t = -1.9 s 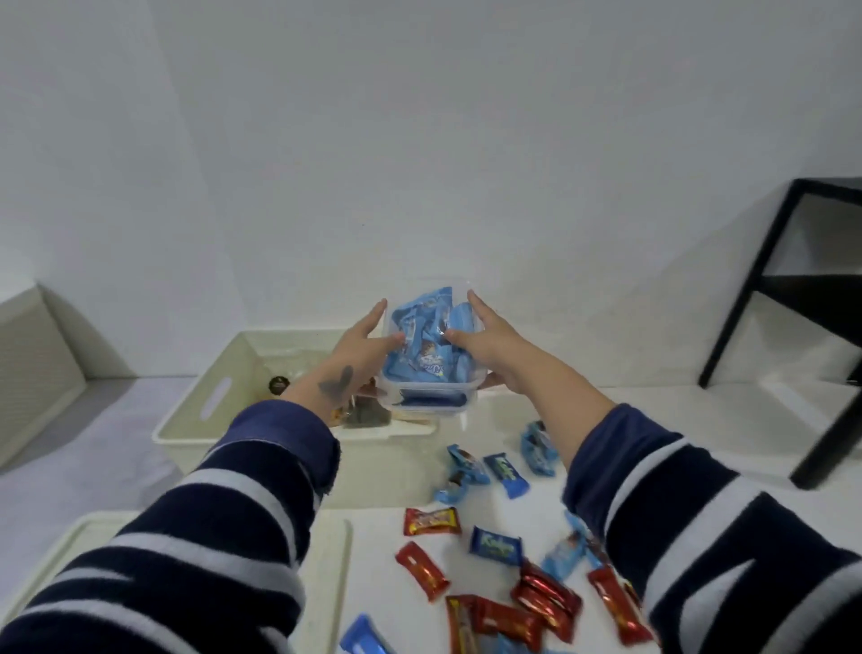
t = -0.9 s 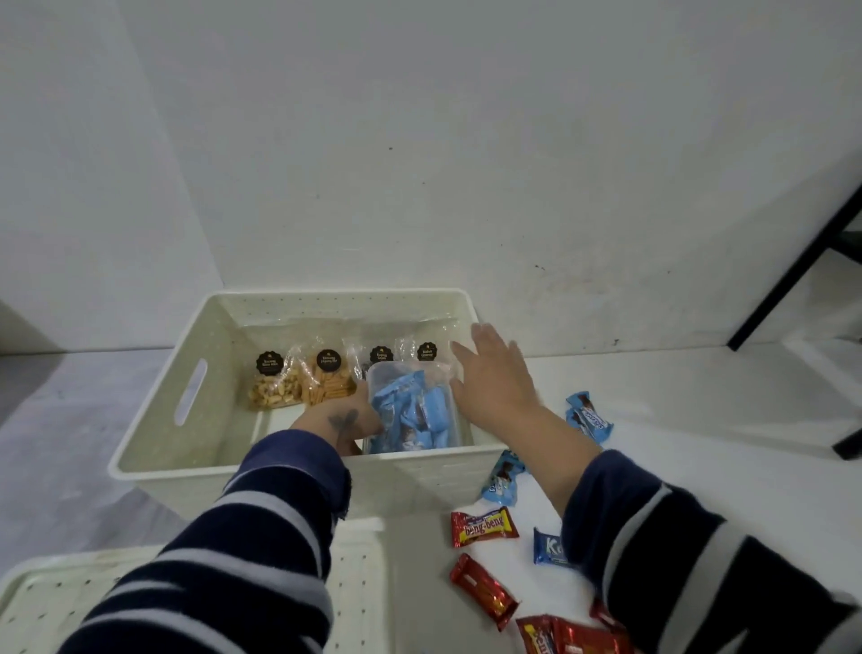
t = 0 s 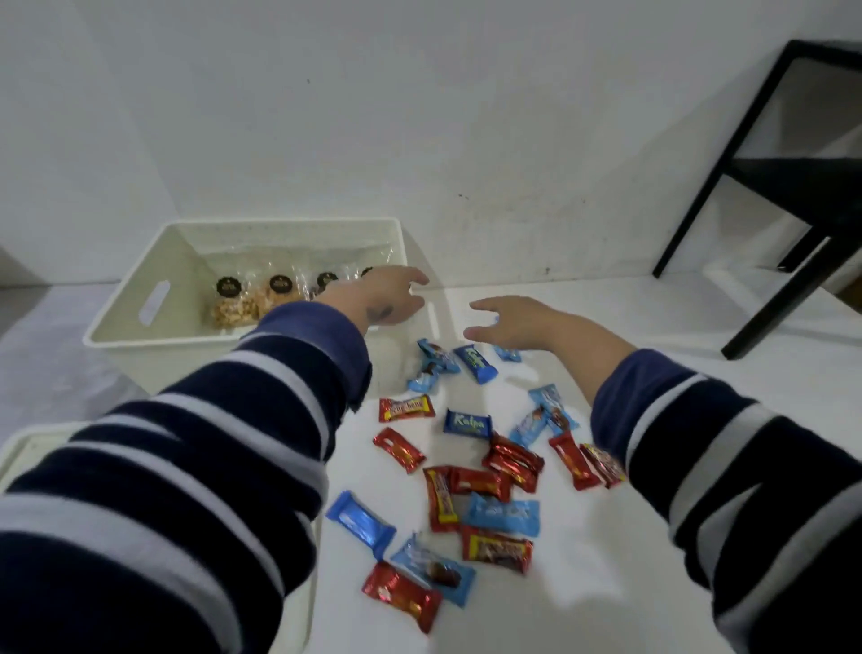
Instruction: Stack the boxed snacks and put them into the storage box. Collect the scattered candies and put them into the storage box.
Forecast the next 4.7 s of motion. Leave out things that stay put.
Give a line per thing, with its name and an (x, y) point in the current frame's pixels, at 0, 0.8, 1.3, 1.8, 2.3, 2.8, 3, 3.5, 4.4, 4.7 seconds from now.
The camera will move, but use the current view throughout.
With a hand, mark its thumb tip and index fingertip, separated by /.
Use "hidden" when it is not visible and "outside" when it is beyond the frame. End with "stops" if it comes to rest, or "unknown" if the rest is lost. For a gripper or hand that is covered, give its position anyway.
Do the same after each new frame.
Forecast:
handful of red and blue candies: (420, 546) (420, 546) (422, 491) (417, 451) (417, 461) (357, 392) (323, 355) (177, 244) (242, 333) (242, 333)
handful of red and blue candies: (532, 456) (532, 456) (516, 452) (499, 435) (512, 453) (528, 346) (505, 308) (279, 219) (291, 329) (291, 329)
left hand: (420, 294)/(422, 275) (481, 551)/(402, 502) (487, 515)/(431, 443) (460, 453)/(440, 428) (448, 459)/(439, 440) (400, 396)/(380, 374) (351, 351)/(329, 328) (192, 237)/(191, 222) (277, 288)/(274, 274) (388, 274)/(382, 265)
right hand: (464, 331)/(471, 303) (556, 524)/(547, 438) (515, 500)/(502, 415) (491, 449)/(495, 427) (517, 470)/(510, 438) (534, 374)/(524, 344) (507, 324)/(498, 296) (264, 225)/(255, 210) (292, 261)/(300, 251) (422, 264)/(422, 255)

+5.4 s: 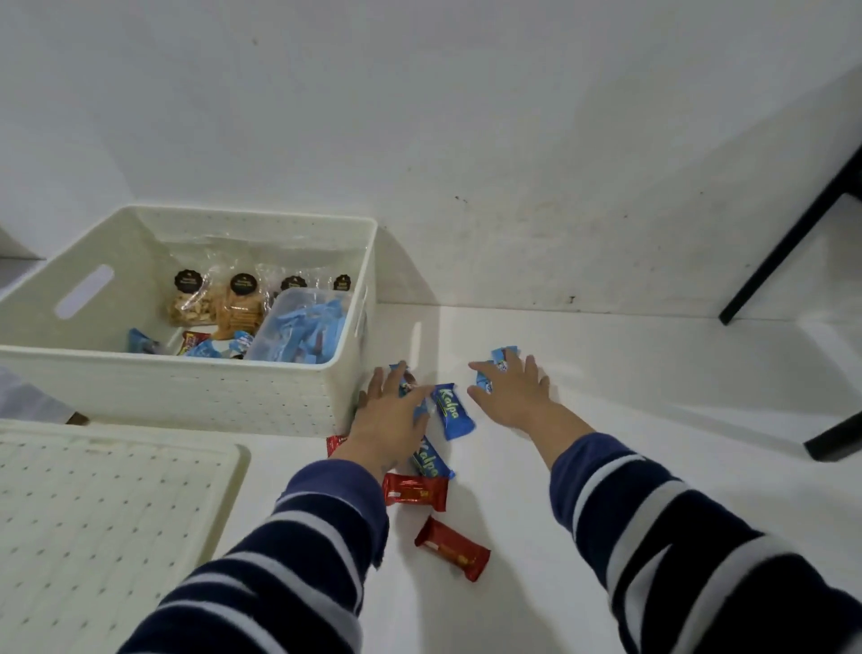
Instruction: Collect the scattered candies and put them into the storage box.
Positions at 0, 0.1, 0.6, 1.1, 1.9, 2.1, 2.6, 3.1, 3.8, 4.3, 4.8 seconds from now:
handful of red and light blue candies: (395, 411) (396, 409) (369, 475) (359, 486) (374, 495) (357, 476) (414, 528) (419, 536) (258, 343) (75, 233) (136, 301)
handful of mostly blue candies: (485, 384) (484, 383) (442, 456) (430, 472) (476, 479) (483, 456) (488, 429) (483, 471) (419, 329) (195, 260) (183, 311)
left hand: (426, 410)/(433, 381) (419, 409)/(423, 380) (386, 486)/(395, 439) (391, 528)/(381, 478) (383, 490)/(377, 478) (368, 474)/(365, 464) (428, 554)/(409, 516) (422, 551)/(418, 518) (256, 341)/(257, 329) (77, 222)/(72, 238) (133, 298)/(151, 277)
right hand: (469, 386)/(472, 363) (462, 386)/(463, 368) (403, 501)/(420, 433) (406, 523)/(418, 482) (480, 527)/(466, 481) (482, 489)/(471, 449) (478, 442)/(488, 412) (493, 503)/(480, 446) (436, 357)/(407, 292) (204, 281)/(174, 232) (173, 333)/(195, 273)

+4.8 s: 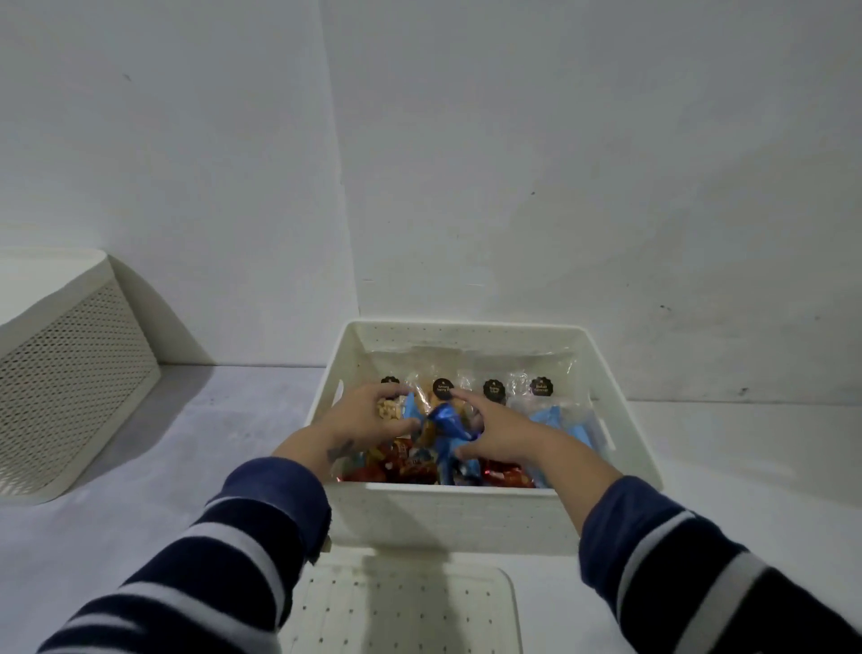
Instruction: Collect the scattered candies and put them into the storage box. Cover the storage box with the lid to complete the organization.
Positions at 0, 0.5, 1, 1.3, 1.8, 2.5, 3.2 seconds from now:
handful of red and light blue candies: (404, 421) (398, 443) (398, 443) (398, 443) (398, 443) hidden hidden
handful of mostly blue candies: (451, 429) (455, 472) hidden hidden hidden hidden hidden
white perforated lid: outside outside outside outside outside (444, 438) (471, 406)
left hand: (420, 420)/(419, 396) (419, 445)/(415, 416) outside outside outside (340, 451)/(292, 385) (399, 386)/(356, 358)
right hand: (456, 454)/(450, 390) (488, 474)/(475, 424) outside outside outside (535, 446)/(608, 394) (565, 386)/(589, 368)

